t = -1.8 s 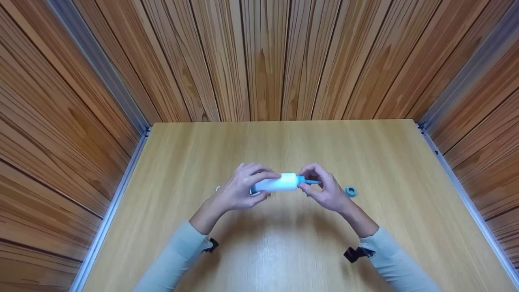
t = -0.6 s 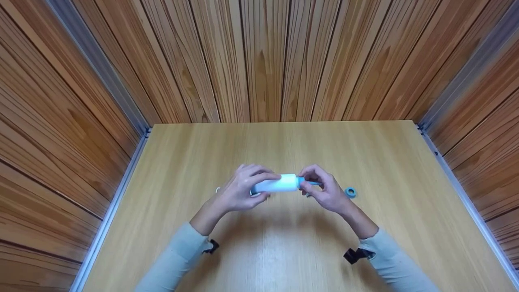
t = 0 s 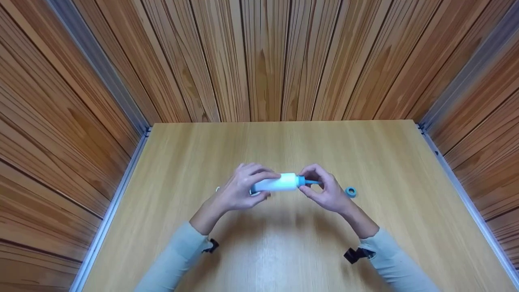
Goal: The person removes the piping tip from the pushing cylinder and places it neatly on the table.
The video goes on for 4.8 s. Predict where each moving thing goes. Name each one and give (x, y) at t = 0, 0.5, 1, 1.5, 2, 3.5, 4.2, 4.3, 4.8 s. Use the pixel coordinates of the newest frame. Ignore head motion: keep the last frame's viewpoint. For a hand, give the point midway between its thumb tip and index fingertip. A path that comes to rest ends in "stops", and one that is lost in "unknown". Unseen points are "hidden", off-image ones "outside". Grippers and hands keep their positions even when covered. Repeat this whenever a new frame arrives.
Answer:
white piping syringe cylinder: (269, 183) (267, 182) (258, 179) (256, 183) (251, 191) (249, 212) stops
left hand: (279, 187) (276, 185) (268, 181) (264, 185) (260, 192) (257, 215) stops

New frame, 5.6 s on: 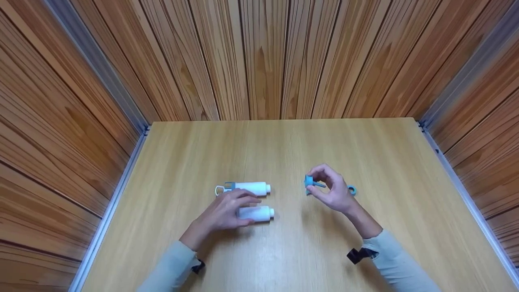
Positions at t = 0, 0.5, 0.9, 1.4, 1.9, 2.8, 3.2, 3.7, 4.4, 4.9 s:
long blue piping tip: (318, 184) (317, 185) (315, 184) (310, 182) (304, 184) (297, 186) (296, 186) (294, 186) (290, 184) (290, 184)
blue coupler ring: (309, 181) (308, 182) (306, 181) (301, 180) (295, 182) (288, 184) (287, 185) (285, 184) stops
left hand: (261, 212) (263, 202) (268, 196) (274, 188) (281, 187) (289, 186) (290, 186) (288, 186) stops
right hand: (312, 182) (311, 183) (309, 184) (304, 182) (298, 184) (291, 185) (291, 187) (294, 186) stops

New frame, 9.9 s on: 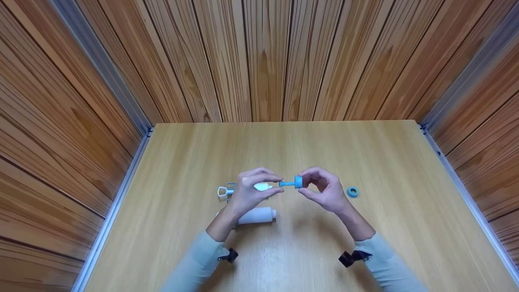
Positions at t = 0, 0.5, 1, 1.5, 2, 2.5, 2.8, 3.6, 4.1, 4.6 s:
long blue piping tip: (287, 184) (286, 183) (291, 183) (301, 179) (314, 180) (324, 190) (327, 197) (324, 205) (323, 213) (321, 215)
blue coupler ring: (298, 182) (306, 180) (310, 181) (325, 184) (339, 183) (346, 187) (350, 191) (354, 203) (354, 210) (355, 213)
left hand: (286, 185) (284, 185) (290, 185) (299, 181) (312, 181) (322, 191) (326, 198) (323, 206) (322, 214) (321, 216)
right hand: (304, 184) (311, 183) (316, 184) (331, 186) (345, 187) (352, 190) (356, 194) (360, 205) (359, 212) (361, 214)

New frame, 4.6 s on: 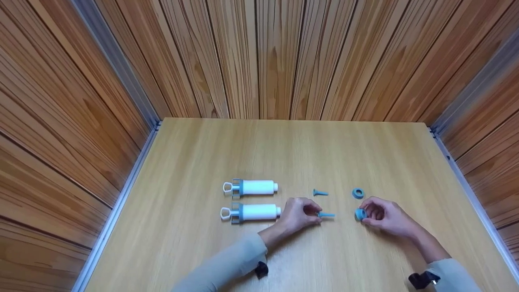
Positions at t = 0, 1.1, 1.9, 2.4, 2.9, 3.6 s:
left hand: (326, 216) (324, 219) (323, 221) (324, 213) (313, 201) (262, 181)
right hand: (366, 215) (367, 222) (366, 224) (371, 215) (373, 201) (389, 191)

